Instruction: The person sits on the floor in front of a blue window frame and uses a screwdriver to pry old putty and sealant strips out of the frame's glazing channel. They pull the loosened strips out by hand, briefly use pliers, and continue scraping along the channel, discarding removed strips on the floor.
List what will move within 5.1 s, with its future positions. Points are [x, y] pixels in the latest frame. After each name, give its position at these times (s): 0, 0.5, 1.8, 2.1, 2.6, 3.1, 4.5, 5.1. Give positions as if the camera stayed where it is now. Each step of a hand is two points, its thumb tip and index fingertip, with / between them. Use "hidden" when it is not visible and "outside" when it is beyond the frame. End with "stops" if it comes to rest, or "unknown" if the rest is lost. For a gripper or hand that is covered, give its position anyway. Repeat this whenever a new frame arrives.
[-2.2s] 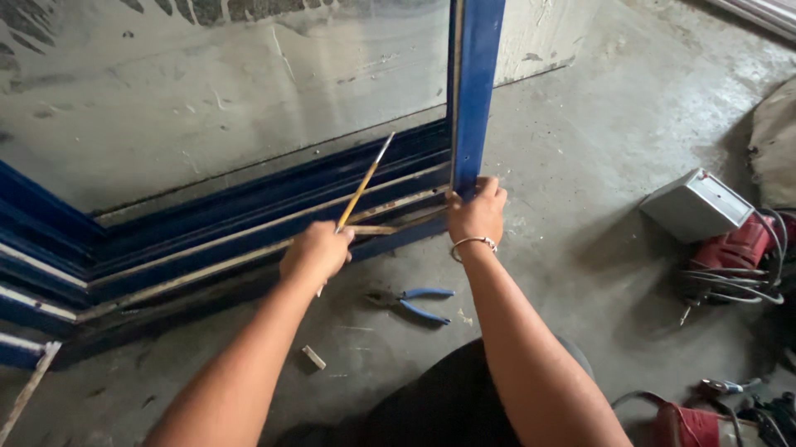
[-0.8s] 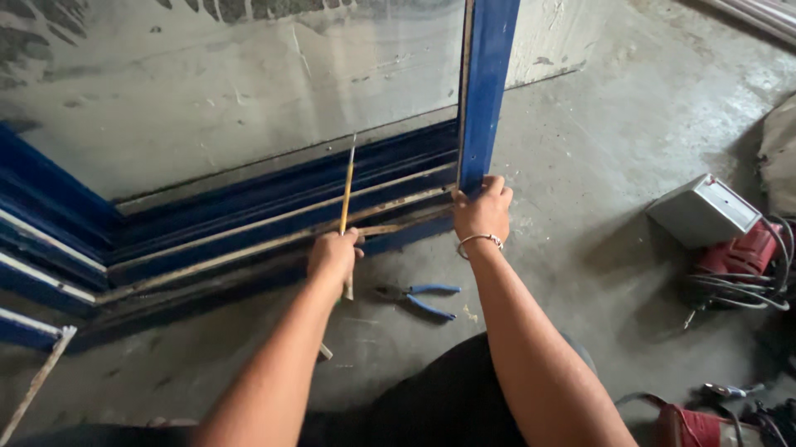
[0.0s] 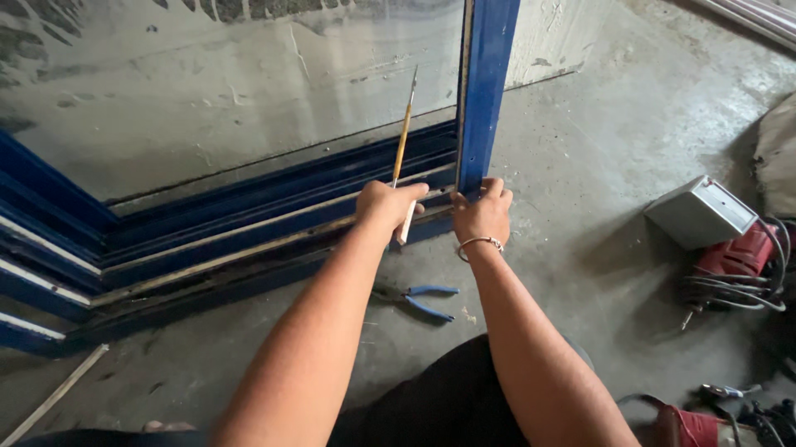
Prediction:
green-handled screwdriver with yellow shaft: [399, 159] [399, 181] [398, 184] [409, 212] [400, 202] [381, 203] [510, 205] [501, 199]
bent beige sealant strip: [409, 217] [398, 221] [394, 216] [406, 237] [393, 232] [384, 233] stops
left hand: [421, 188]/[411, 203] [395, 205]/[382, 207] [396, 212]/[380, 213] [405, 240]/[390, 242] [387, 232]/[373, 234] [378, 235]/[361, 237] [399, 239]/[368, 198] [374, 232]/[374, 221]
right hand: [454, 195]/[485, 184] [454, 195]/[485, 184] [455, 196]/[485, 184] [457, 200]/[486, 187] [456, 198]/[485, 185] [456, 198]/[485, 186] [540, 250]/[533, 219] [543, 204]/[535, 185]

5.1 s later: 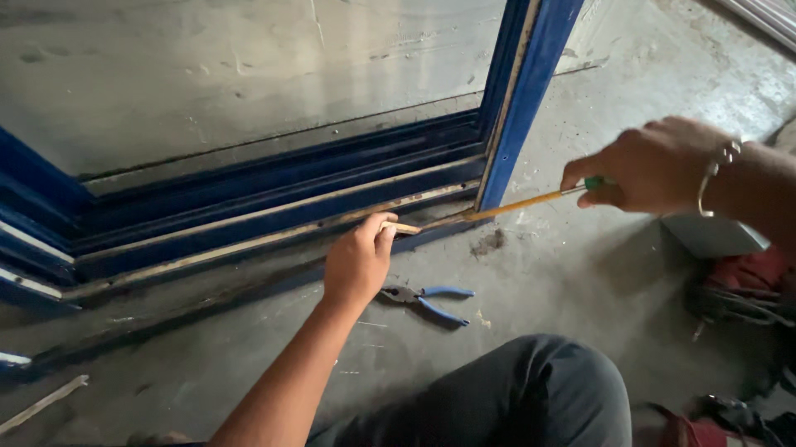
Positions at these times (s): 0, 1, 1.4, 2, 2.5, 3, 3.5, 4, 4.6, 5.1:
green-handled screwdriver with yellow shaft: [535, 200] [516, 182] [522, 202] [506, 208] [506, 192] [429, 160] [367, 239] [320, 268] [319, 254] [325, 263]
blue window frame: [522, 109] [522, 109] [522, 109] [522, 109] [522, 109] [522, 109] [522, 109] [524, 116] [519, 128] [521, 124]
bent beige sealant strip: [398, 227] [405, 231] [390, 234] [391, 236] [333, 210] outside hidden hidden hidden hidden
left hand: [393, 227]/[392, 215] [399, 233]/[398, 223] [380, 238]/[378, 229] [368, 240]/[370, 234] [309, 215]/[313, 207] outside [327, 304]/[317, 272] [287, 286]/[290, 290] [284, 263]/[287, 279] [288, 273]/[295, 269]
right hand: [583, 209]/[572, 187] [558, 174]/[546, 167] [564, 195]/[553, 189] [542, 214]/[533, 208] [543, 210]/[537, 202] [441, 200]/[435, 199] [361, 259]/[360, 248] [499, 181]/[512, 173] [500, 185]/[505, 173] [501, 186]/[505, 175]

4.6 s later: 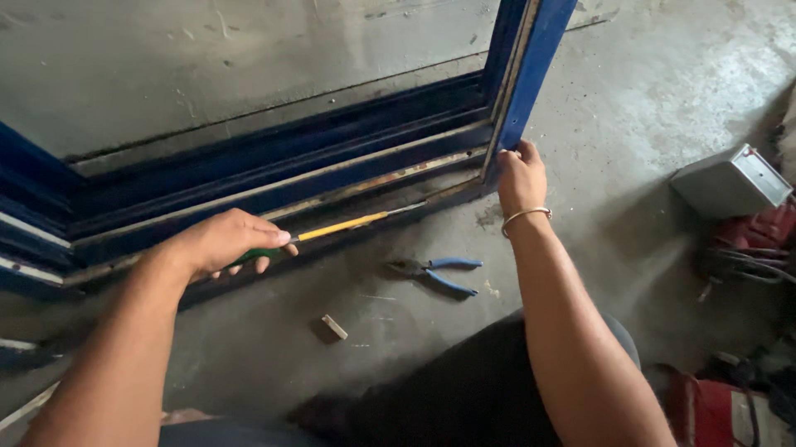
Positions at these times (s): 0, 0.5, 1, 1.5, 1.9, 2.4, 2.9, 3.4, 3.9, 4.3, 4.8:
green-handled screwdriver with yellow shaft: [321, 231] [327, 240] [329, 232] [312, 242] [322, 242] [331, 226] [331, 237] [337, 229] [331, 231] [343, 233] [366, 199]
blue window frame: [527, 89] [530, 85] [532, 81] [522, 87] [528, 85] [532, 80] [532, 80] [532, 81] [528, 82] [530, 82] [533, 71]
left hand: [285, 242]/[290, 258] [290, 252]/[297, 247] [297, 242]/[293, 233] [274, 272]/[276, 248] [292, 263]/[290, 247] [302, 246]/[301, 229] [303, 259]/[297, 244] [309, 247]/[308, 234] [306, 251]/[299, 231] [320, 253]/[313, 241] [338, 214]/[330, 204]

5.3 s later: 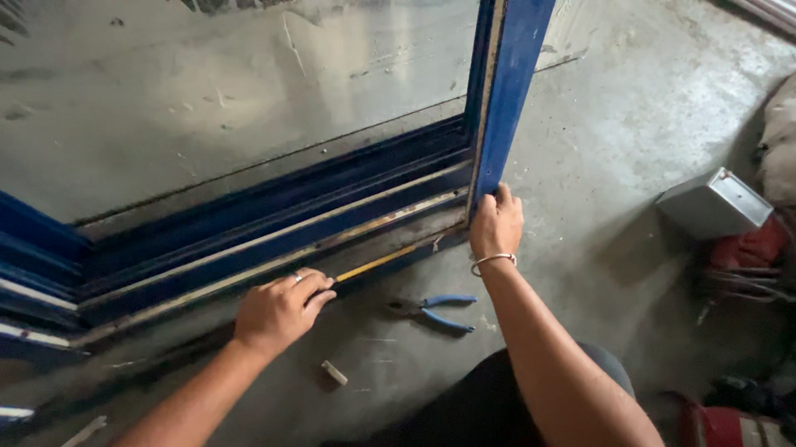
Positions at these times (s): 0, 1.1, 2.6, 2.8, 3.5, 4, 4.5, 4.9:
green-handled screwdriver with yellow shaft: [354, 272] [359, 265] [446, 234] [441, 232] [422, 243] [424, 246] [276, 286] [285, 286]
blue window frame: [504, 120] [500, 108] [495, 115] [492, 107] [498, 108] [495, 115] [498, 109] [501, 112]
left hand: [331, 294]/[322, 285] [338, 285]/[333, 275] [424, 225]/[421, 214] [421, 227]/[421, 208] [418, 230]/[423, 211] [401, 219]/[415, 202] [210, 292]/[232, 277] [200, 295]/[222, 284]
right hand: [489, 196]/[491, 186] [486, 194]/[489, 184] [498, 185]/[490, 192] [499, 182]/[496, 176] [483, 190]/[493, 168] stops

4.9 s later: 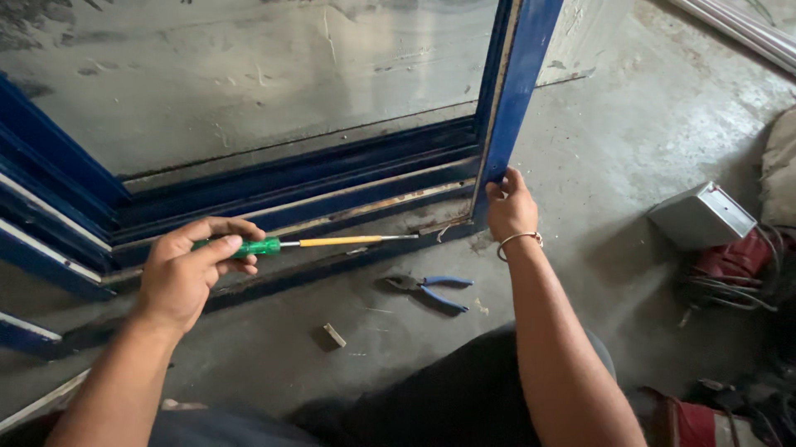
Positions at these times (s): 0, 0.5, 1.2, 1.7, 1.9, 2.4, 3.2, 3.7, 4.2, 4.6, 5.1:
green-handled screwdriver with yellow shaft: [305, 242] [305, 242] [313, 243] [326, 242] [342, 235] [324, 249] [322, 251] [337, 249] [341, 221] [282, 256] [303, 295]
blue window frame: [511, 114] [509, 121] [511, 127] [518, 123] [519, 123] [517, 111] [515, 112] [512, 119] [461, 120] [472, 95] [472, 95]
short frayed sealant piece: [444, 226] [444, 226] [444, 226] [444, 226] [444, 226] [444, 226] [444, 226] [444, 226] [444, 226] [444, 226] [332, 146]
left hand: [232, 239]/[250, 232] [227, 238]/[244, 232] [248, 250]/[248, 250] [264, 255]/[252, 255] [281, 257]/[271, 256] [267, 251]/[257, 250] [274, 264]/[268, 259] [294, 257]/[280, 264] [289, 231]/[271, 241] [249, 275]/[232, 278] [283, 317]/[274, 313]
right hand: [490, 186]/[503, 169] [489, 186]/[501, 169] [490, 188]/[502, 170] [496, 190]/[506, 172] [498, 188]/[508, 169] [495, 187]/[506, 168] [491, 189]/[502, 169] [490, 188]/[501, 168] [476, 180]/[482, 172] [398, 191]/[396, 172] [338, 158]/[346, 154]

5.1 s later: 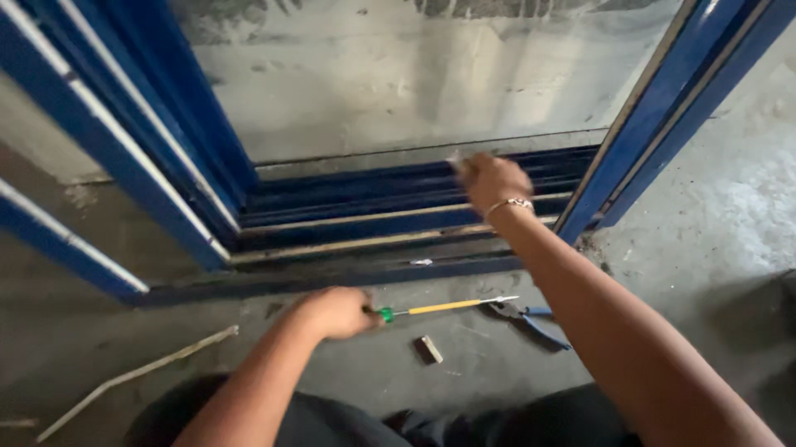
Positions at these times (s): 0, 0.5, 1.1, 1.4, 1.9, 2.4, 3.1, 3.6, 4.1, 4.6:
green-handled screwdriver with yellow shaft: [420, 309] [446, 367] stops
blue window frame: [637, 130] [637, 130] [628, 136] [627, 133] [625, 145] [632, 140] [627, 141] [620, 150] [621, 146] [629, 144]
short frayed sealant piece: [458, 163] outside hidden hidden hidden hidden hidden hidden hidden hidden
thin dark sealant strip: [420, 262] [426, 253] [414, 255] [415, 252] [427, 255] [409, 252] [404, 243] [398, 252] [401, 249] [184, 119]
left hand: [383, 323]/[369, 316] [391, 318]/[379, 309] [381, 257]/[379, 256] [376, 252]/[378, 255] [380, 250]/[379, 246] [380, 250]/[377, 243] [379, 243]/[374, 240] [391, 264]/[383, 251] [392, 259]/[382, 254] [167, 163]/[145, 171]
right hand: [455, 173]/[461, 170] [433, 254]/[430, 247] [429, 259]/[430, 253] [426, 250]/[429, 241] [465, 259]/[464, 247] [400, 306]/[396, 265] [398, 300]/[395, 263] [396, 302]/[394, 267] [399, 304]/[396, 262] [404, 306]/[398, 262]

